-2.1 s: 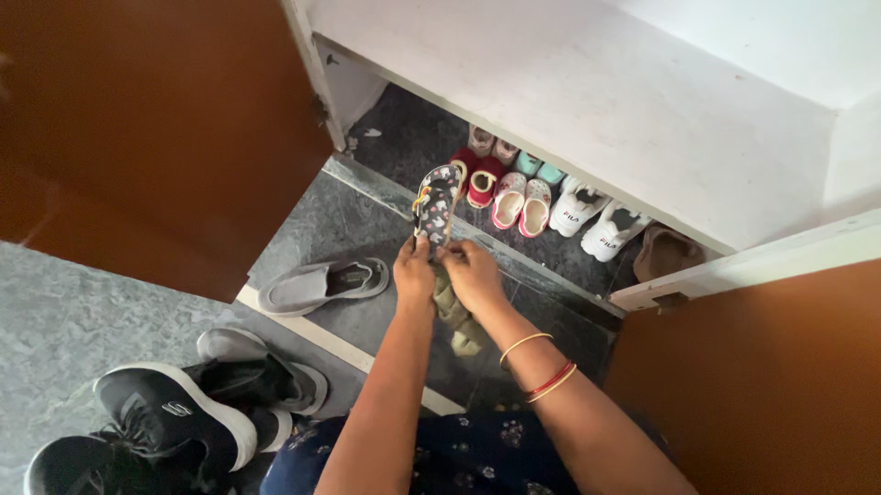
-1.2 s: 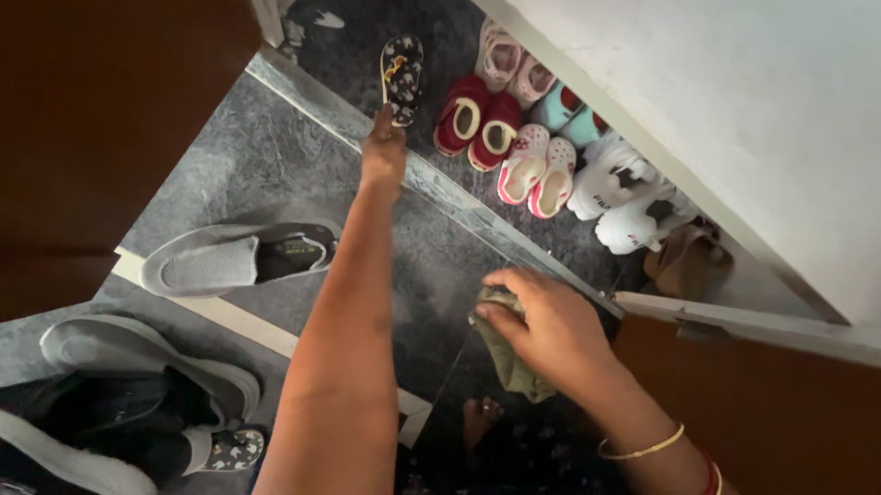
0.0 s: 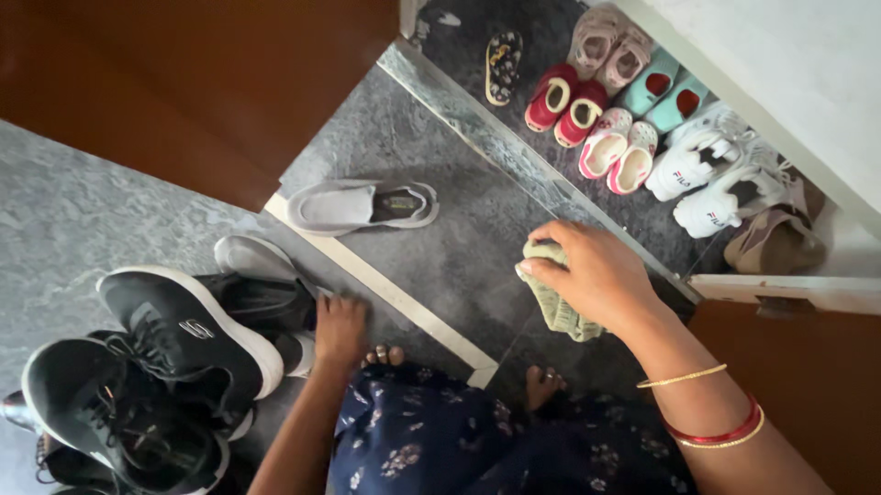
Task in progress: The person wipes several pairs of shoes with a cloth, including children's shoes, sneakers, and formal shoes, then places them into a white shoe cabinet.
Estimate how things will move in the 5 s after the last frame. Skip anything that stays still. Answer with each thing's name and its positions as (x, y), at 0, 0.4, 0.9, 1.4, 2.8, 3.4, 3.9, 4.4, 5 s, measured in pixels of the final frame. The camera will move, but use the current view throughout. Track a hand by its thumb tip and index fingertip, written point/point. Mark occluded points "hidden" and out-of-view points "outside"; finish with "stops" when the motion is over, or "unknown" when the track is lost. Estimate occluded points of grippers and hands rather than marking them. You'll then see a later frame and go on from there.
black patterned child's flip-flop: (337, 354) (343, 343) (352, 327) (597, 305) (559, 232) (581, 241) (623, 277) (595, 260) (604, 279)
olive green cloth: (557, 296) (557, 302) (564, 295) (622, 293) (613, 269) (623, 260) (687, 243) (606, 301) (661, 261)
left hand: (361, 319)/(362, 298) (327, 399)/(338, 361) (357, 321)/(329, 302) (585, 217)/(587, 181) (507, 187)/(561, 190) (528, 195)/(575, 208) (636, 276)/(598, 214) (522, 220)/(556, 205) (563, 232)/(567, 235)
right hand: (524, 266)/(536, 241) (524, 276)/(536, 245) (533, 252)/(545, 222) (647, 281)/(648, 199) (602, 284)/(621, 261) (609, 274)/(638, 254) (664, 242)/(704, 226) (587, 324)/(593, 290) (652, 267)/(686, 238)

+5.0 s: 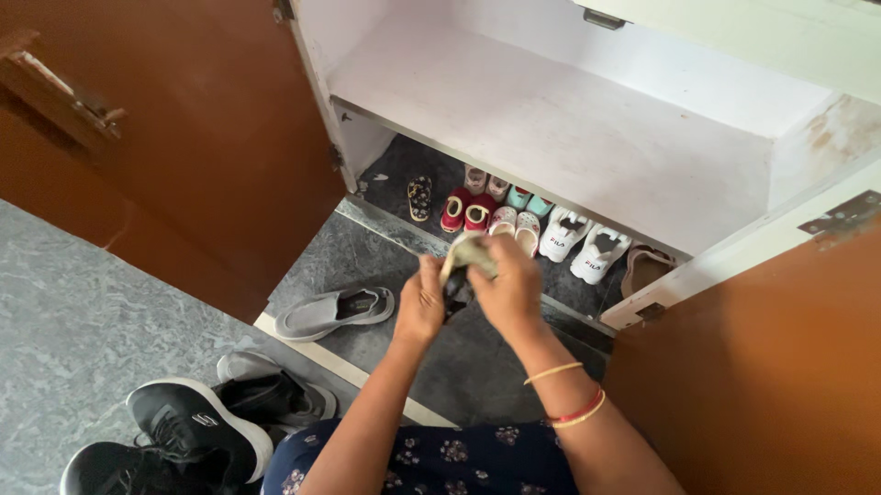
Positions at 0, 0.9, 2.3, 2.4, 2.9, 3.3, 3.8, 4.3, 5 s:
black patterned child's flip-flop: (454, 275) (423, 249) (420, 245) (422, 244) (430, 250) (389, 241) (378, 242) (389, 249) (419, 233)
olive green cloth: (472, 256) (435, 278) (436, 275) (440, 271) (447, 271) (415, 290) (408, 306) (409, 322) (464, 321)
left hand: (430, 254)/(450, 265) (394, 246)/(441, 247) (401, 243)/(443, 247) (403, 243)/(444, 248) (409, 239)/(439, 239) (359, 234)/(404, 232) (350, 233)/(393, 227) (354, 234)/(397, 235) (386, 244)/(425, 243)
right hand: (472, 261)/(477, 240) (429, 288)/(434, 267) (445, 294)/(435, 262) (444, 294)/(433, 261) (449, 297)/(446, 261) (431, 315)/(425, 291) (427, 337)/(409, 273) (427, 341)/(399, 284) (450, 271)/(449, 272)

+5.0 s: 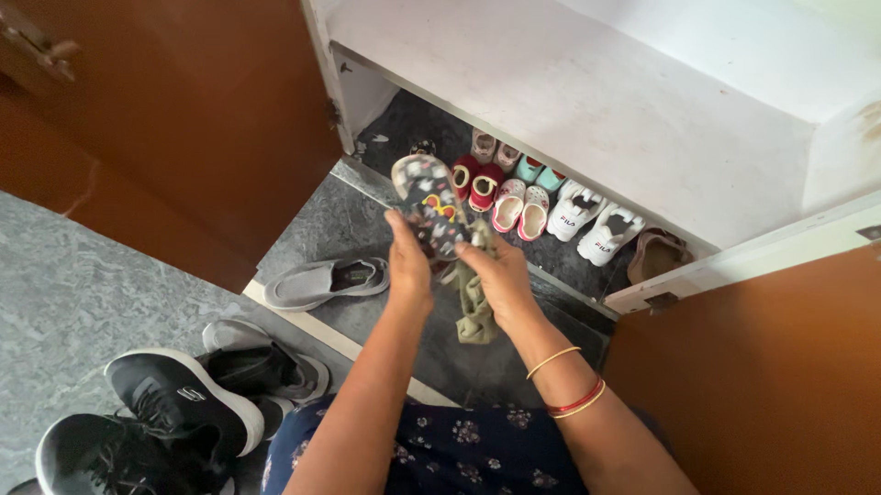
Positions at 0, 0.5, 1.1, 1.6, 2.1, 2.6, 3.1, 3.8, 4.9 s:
black patterned child's flip-flop: (432, 208) (432, 213) (449, 174) (452, 147) (443, 163) (437, 160) stops
olive green cloth: (474, 302) (464, 296) (453, 244) (456, 203) (441, 220) (439, 220) (430, 221) (415, 250) (439, 277)
grey slip-on shoe: (326, 283) (326, 283) (326, 283) (326, 283) (326, 283) (326, 283) (326, 283) (326, 283) (390, 200)
left hand: (391, 215)/(433, 215) (431, 238)/(433, 241) (447, 207)/(448, 208) (444, 195)/(437, 172) (428, 186)/(425, 167) (430, 193)/(424, 170) (418, 189)/(416, 167) (371, 197)/(373, 192) (433, 231)/(440, 236)
right hand: (460, 249)/(458, 249) (449, 260)/(458, 258) (457, 209)/(460, 207) (462, 177)/(474, 166) (450, 192)/(457, 191) (440, 204)/(445, 199) (428, 209)/(429, 200) (389, 237)/(403, 235) (461, 234)/(468, 231)

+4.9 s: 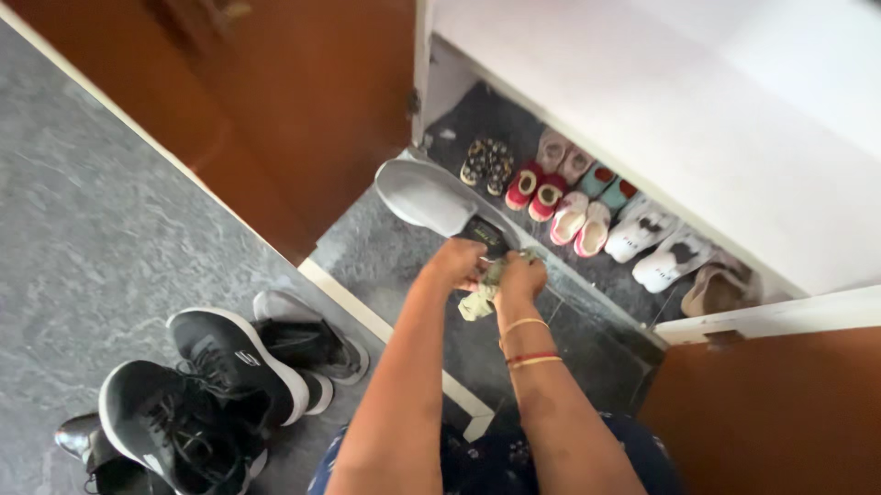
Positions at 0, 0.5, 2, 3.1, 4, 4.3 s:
olive green cloth: (482, 293) (532, 291) (594, 197) (515, 236) (463, 243) (418, 257)
grey slip-on shoe: (438, 206) (450, 185) (522, 241) (482, 248) (447, 246) (490, 243)
left hand: (484, 245)/(488, 251) (451, 211)/(493, 186) (527, 254)/(546, 253) (517, 299)/(511, 289) (495, 292)/(491, 276) (490, 288)/(494, 260)
right hand: (510, 252)/(517, 249) (541, 264)/(550, 252) (572, 214)/(606, 175) (504, 252)/(518, 213) (460, 258)/(470, 215) (428, 276)/(420, 245)

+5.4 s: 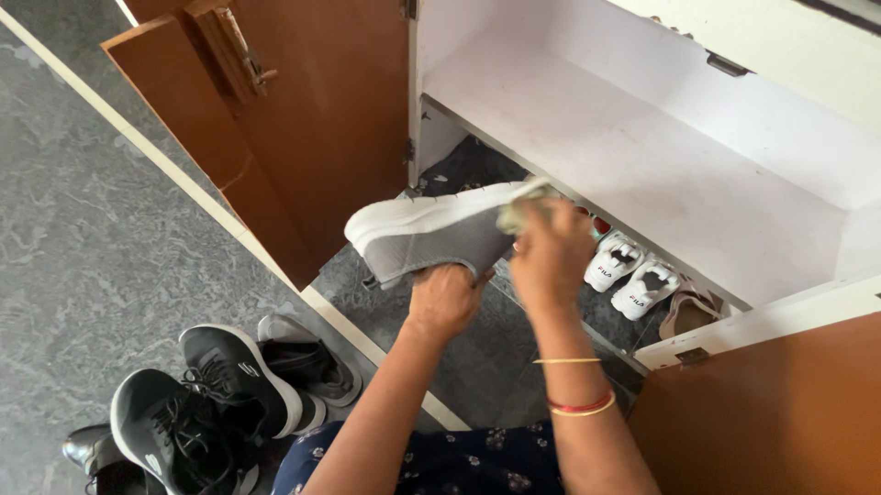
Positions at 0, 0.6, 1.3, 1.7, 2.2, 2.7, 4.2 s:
olive green cloth: (524, 209) (553, 200) (456, 246) (574, 210) (566, 216) (478, 281) (523, 254)
grey slip-on shoe: (443, 234) (447, 230) (469, 225) (501, 248) (508, 242) (450, 174) (477, 188)
left hand: (485, 276)/(472, 257) (487, 278)/(473, 270) (420, 224)/(472, 230) (467, 242)/(501, 247) (451, 232)/(493, 236) (382, 198)/(428, 183) (495, 245)/(494, 235)
right hand: (525, 235)/(519, 208) (546, 232)/(550, 198) (460, 277)/(460, 249) (555, 222)/(580, 204) (555, 222)/(563, 214) (473, 287)/(488, 262) (524, 275)/(537, 244)

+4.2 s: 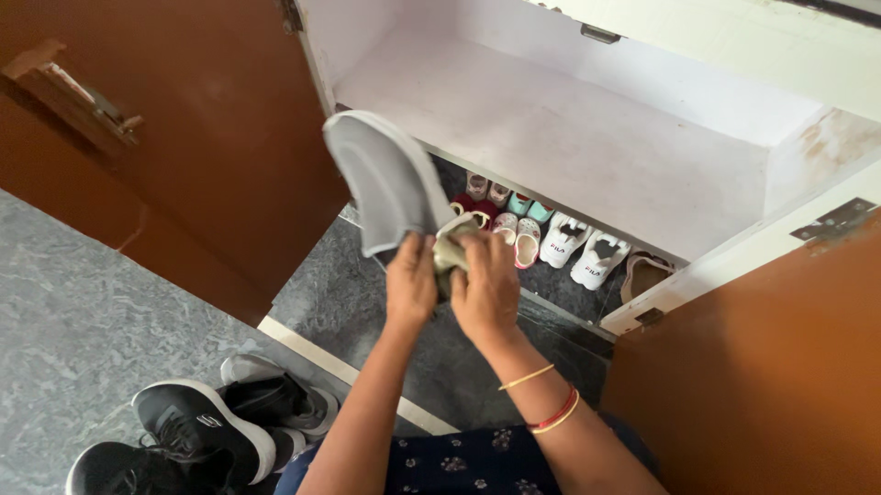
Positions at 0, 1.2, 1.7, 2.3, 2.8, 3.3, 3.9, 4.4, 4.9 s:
olive green cloth: (452, 249) (426, 251) (431, 280) (495, 297) (609, 278) (646, 281) (628, 260) (368, 311) (343, 339)
grey slip-on shoe: (392, 193) (394, 212) (397, 230) (496, 182) (691, 158) (736, 173) (754, 176) hidden hidden
left hand: (430, 244)/(430, 233) (402, 232)/(413, 232) (360, 224)/(388, 211) (517, 254)/(503, 208) (646, 218)/(670, 201) (709, 223)/(711, 172) (658, 211)/(650, 192) (347, 309)/(370, 303) (333, 357)/(333, 349)
right hand: (457, 270)/(462, 237) (439, 289)/(425, 254) (441, 290)/(432, 279) (538, 252)/(526, 239) (625, 262)/(622, 249) (668, 264)/(660, 248) (647, 234)/(638, 221) (374, 341)/(365, 295) (341, 332)/(340, 317)

